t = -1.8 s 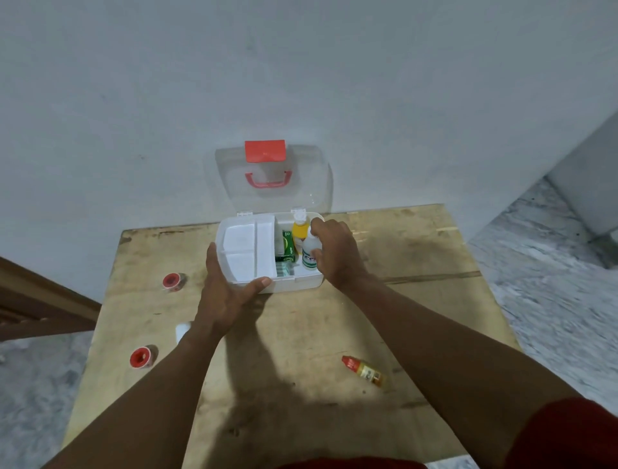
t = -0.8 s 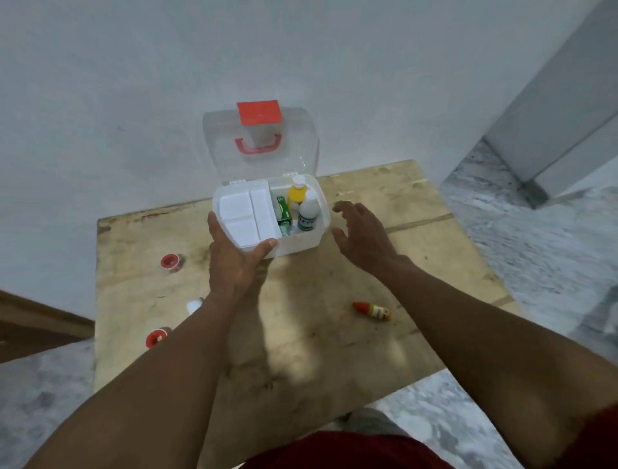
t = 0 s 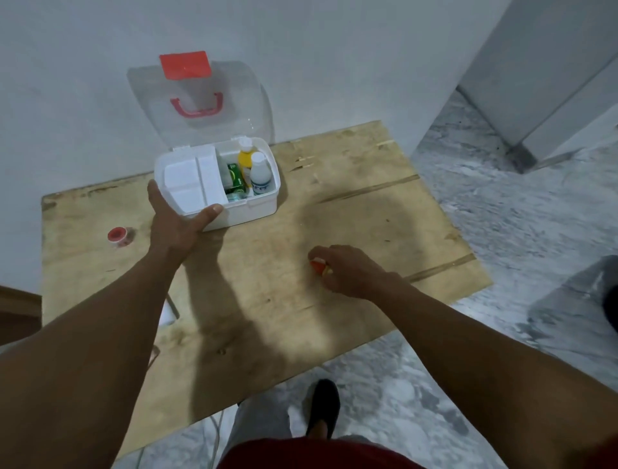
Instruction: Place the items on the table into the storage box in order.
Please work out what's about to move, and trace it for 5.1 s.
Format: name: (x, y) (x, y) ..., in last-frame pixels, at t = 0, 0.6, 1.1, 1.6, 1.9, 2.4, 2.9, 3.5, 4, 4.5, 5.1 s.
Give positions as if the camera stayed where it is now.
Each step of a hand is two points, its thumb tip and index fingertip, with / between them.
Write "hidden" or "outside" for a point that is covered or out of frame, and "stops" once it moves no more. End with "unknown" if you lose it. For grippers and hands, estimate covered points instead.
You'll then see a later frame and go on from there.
small yellow bottle with red cap: (321, 267) (258, 159) (242, 177) (244, 182) (245, 184) (247, 189) stops
wrapped white bandage roll: hidden hidden hidden hidden hidden hidden hidden hidden (97, 385) (97, 385) (124, 353)
wrapped white bandage roll: hidden hidden hidden hidden hidden hidden hidden hidden hidden (119, 397) (139, 359)
left hand: (218, 206)/(158, 180) (219, 208)/(159, 178) (220, 200)/(156, 177) (219, 200)/(157, 174) (219, 201)/(158, 175) (220, 204)/(157, 175) (220, 205)/(169, 176) (222, 202)/(171, 176) (219, 207)/(136, 189) (172, 303)/(146, 297) (126, 379)/(104, 357)
right hand: (324, 270)/(312, 257) (248, 166)/(250, 145) (236, 175)/(237, 170) (242, 180)/(246, 177) (246, 175)/(247, 178) (246, 172)/(251, 175) (261, 206)/(262, 150) (248, 199)/(257, 148) (248, 201)/(252, 149) (250, 200)/(258, 148) (250, 200)/(258, 143)

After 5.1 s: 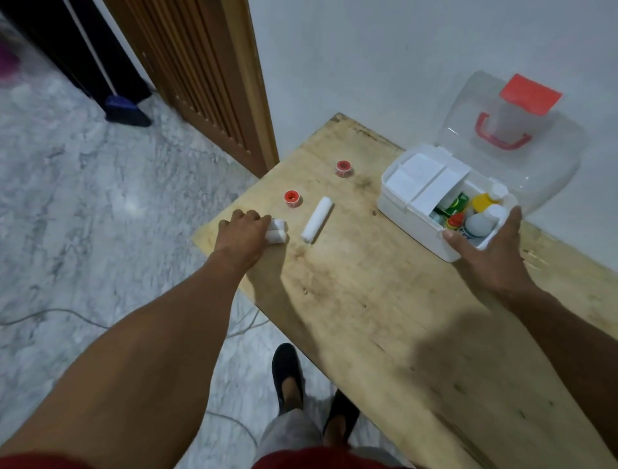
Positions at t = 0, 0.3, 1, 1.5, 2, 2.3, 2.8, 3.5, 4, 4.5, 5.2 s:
wrapped white bandage roll: (274, 225) (276, 228) (372, 176) (463, 149) (473, 160) (471, 173) (469, 199) (475, 200) (468, 184) (466, 203) (466, 228)
wrapped white bandage roll: (274, 237) (275, 237) (381, 183) (480, 158) (479, 182) (477, 198) (473, 226) (477, 235) stops
left hand: (260, 238)/(266, 216) (275, 235)/(261, 235) (380, 187)/(373, 198) (476, 168)/(475, 174) (478, 185)/(501, 159) (480, 200)/(489, 181) (473, 221)/(474, 210) (481, 214)/(483, 208) (476, 178)/(491, 170) (465, 207)/(480, 193) (458, 229)/(476, 223)
right hand: (444, 231)/(509, 200) (444, 231)/(507, 201) (449, 231)/(514, 206) (448, 228)/(515, 204) (446, 226)/(508, 201) (447, 225)/(500, 194) (444, 228)/(508, 204) (444, 231)/(522, 204) (445, 225)/(513, 203) (445, 226)/(512, 194) (447, 226)/(516, 203)

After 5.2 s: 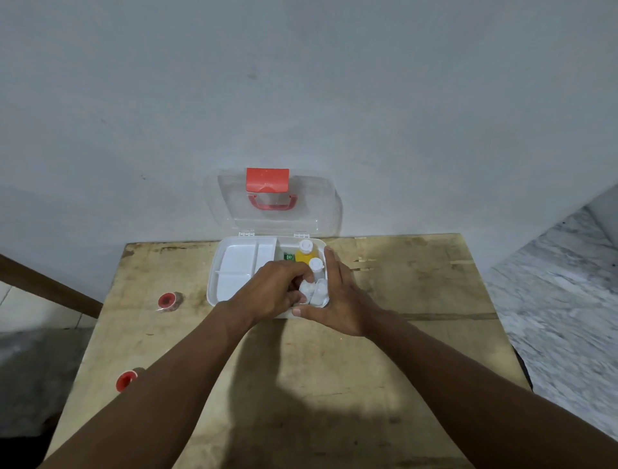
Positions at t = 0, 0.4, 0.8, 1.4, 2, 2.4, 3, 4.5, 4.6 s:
small white gauze roll: (169, 413) (169, 413) (169, 413) (156, 425) (145, 384) (180, 295) (251, 269) (258, 277) (258, 277)
left hand: (301, 297)/(310, 283) (289, 291)/(303, 284) (286, 289)/(288, 282) (184, 387)/(174, 372) (177, 373)/(168, 332) (219, 291)/(209, 247) (266, 281)/(257, 244) (192, 289)/(182, 271) (162, 312)/(153, 298)
right hand: (290, 308)/(324, 244) (290, 305)/(324, 246) (291, 310)/(323, 248) (292, 315)/(322, 247) (290, 308)/(316, 249) (288, 312)/(309, 247) (292, 312)/(322, 245) (293, 313)/(296, 259) (296, 314)/(299, 260)

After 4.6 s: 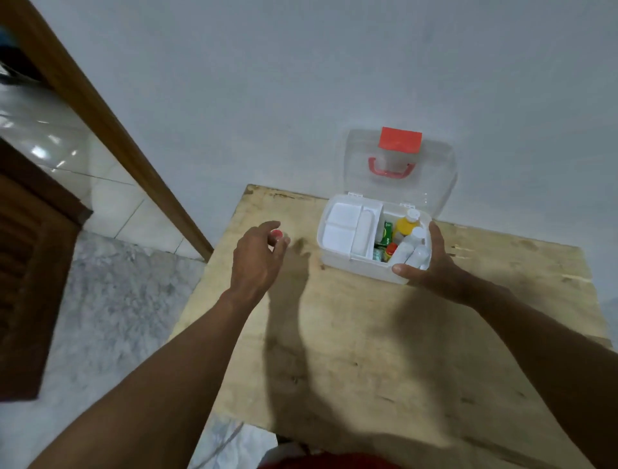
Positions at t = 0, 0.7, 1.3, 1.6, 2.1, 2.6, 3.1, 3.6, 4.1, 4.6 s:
red and white tape roll: (240, 287) (244, 285) hidden hidden hidden (309, 209) hidden hidden hidden (338, 228)
red and white tape roll: (276, 236) (276, 236) (276, 236) (276, 236) (285, 229) (319, 199) (347, 209) stops
left hand: (288, 236)/(280, 223) (260, 288)/(239, 259) (265, 269)/(248, 252) (284, 239)/(265, 221) (289, 233)/(287, 225) (329, 208)/(322, 187) (337, 216)/(351, 207) (342, 213)/(350, 194) (355, 204)/(351, 195) (358, 231)/(337, 197)
right hand: (393, 273)/(406, 226) (377, 277)/(416, 218) (397, 272)/(433, 222) (392, 271)/(431, 220) (394, 271)/(425, 217) (396, 270)/(430, 215) (392, 271)/(432, 215) (391, 266)/(430, 214) (390, 270)/(430, 217) (394, 270)/(413, 220)

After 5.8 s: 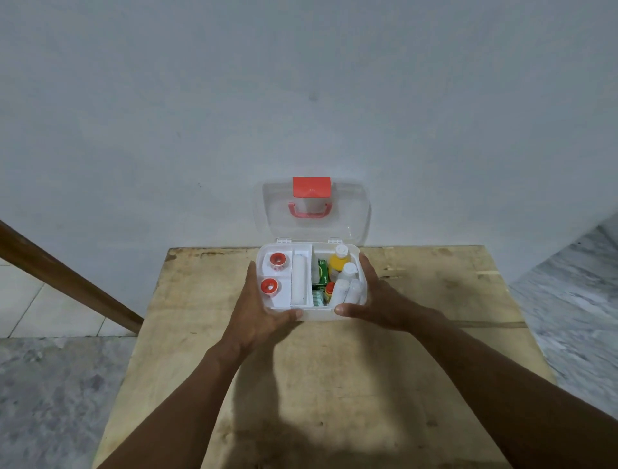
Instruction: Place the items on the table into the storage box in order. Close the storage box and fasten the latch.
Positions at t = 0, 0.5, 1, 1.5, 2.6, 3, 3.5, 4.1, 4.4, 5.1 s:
clear storage box with red latch and handle: (311, 275) (308, 278) (311, 275) (302, 283) (305, 286) (304, 285) (308, 287) (303, 286) (307, 267) (305, 266)
left hand: (307, 309)/(282, 260) (305, 314)/(275, 267) (306, 309)/(276, 267) (300, 314)/(271, 274) (290, 310)/(260, 263) (288, 312)/(275, 272) (305, 316)/(270, 275) (295, 314)/(254, 278) (297, 293)/(261, 259) (295, 287)/(263, 251)
right hand: (331, 310)/(351, 249) (357, 246)/(371, 213) (315, 195)/(317, 182) (323, 260)/(325, 265) (310, 333)/(322, 312) (321, 319)/(336, 276) (321, 319)/(355, 275) (313, 313)/(348, 276) (317, 294)/(354, 259) (316, 294)/(344, 253)

